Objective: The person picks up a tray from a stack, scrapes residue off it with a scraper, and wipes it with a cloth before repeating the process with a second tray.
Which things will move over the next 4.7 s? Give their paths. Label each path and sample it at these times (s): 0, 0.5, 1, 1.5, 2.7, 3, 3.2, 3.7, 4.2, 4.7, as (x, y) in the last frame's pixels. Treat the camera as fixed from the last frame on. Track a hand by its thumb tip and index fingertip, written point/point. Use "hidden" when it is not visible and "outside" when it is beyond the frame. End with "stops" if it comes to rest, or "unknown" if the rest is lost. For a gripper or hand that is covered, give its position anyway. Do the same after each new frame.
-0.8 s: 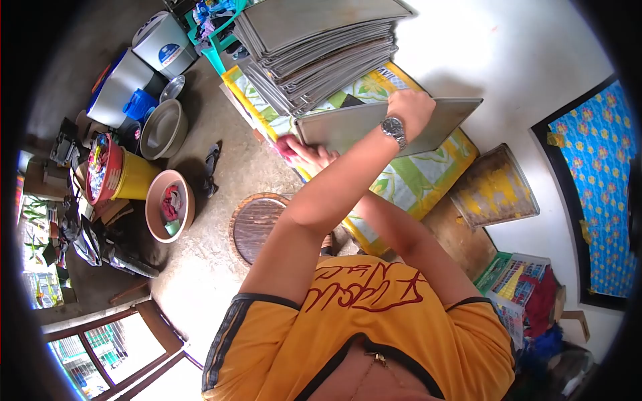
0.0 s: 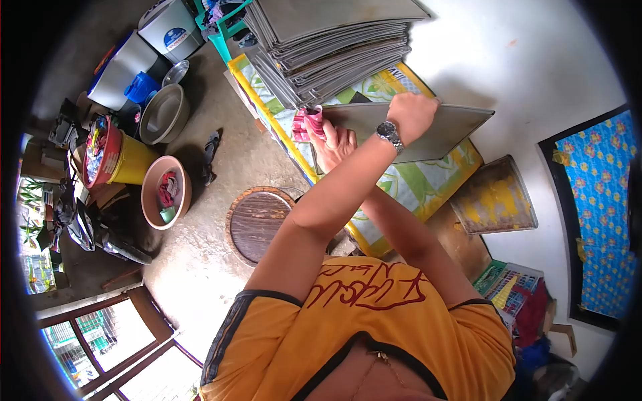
rectangular metal baking tray: (397, 131) (393, 132) (394, 137) (403, 132) (399, 125) (403, 124) (403, 126) (417, 145) (396, 196) (384, 191)
red and white cloth: (307, 123) (301, 168) (315, 146) (332, 120) (434, 115) (434, 152) (387, 159) (371, 182) (468, 193) (442, 167)
left hand: (426, 108)/(431, 108) (424, 109)/(433, 106) (420, 109)/(419, 102) (393, 101)/(382, 108) (400, 99)/(374, 101) (397, 97)/(376, 101) (397, 96)/(376, 101) (398, 130)/(376, 131) (373, 243)/(374, 237) (363, 243)/(367, 220)
right hand: (318, 141)/(313, 126) (314, 183)/(311, 172) (336, 186)/(329, 175) (311, 139)/(315, 127) (425, 122)/(429, 106) (441, 146)/(453, 145) (394, 156)/(405, 159) (375, 169)/(360, 166) (470, 196)/(470, 185) (444, 178)/(452, 163)

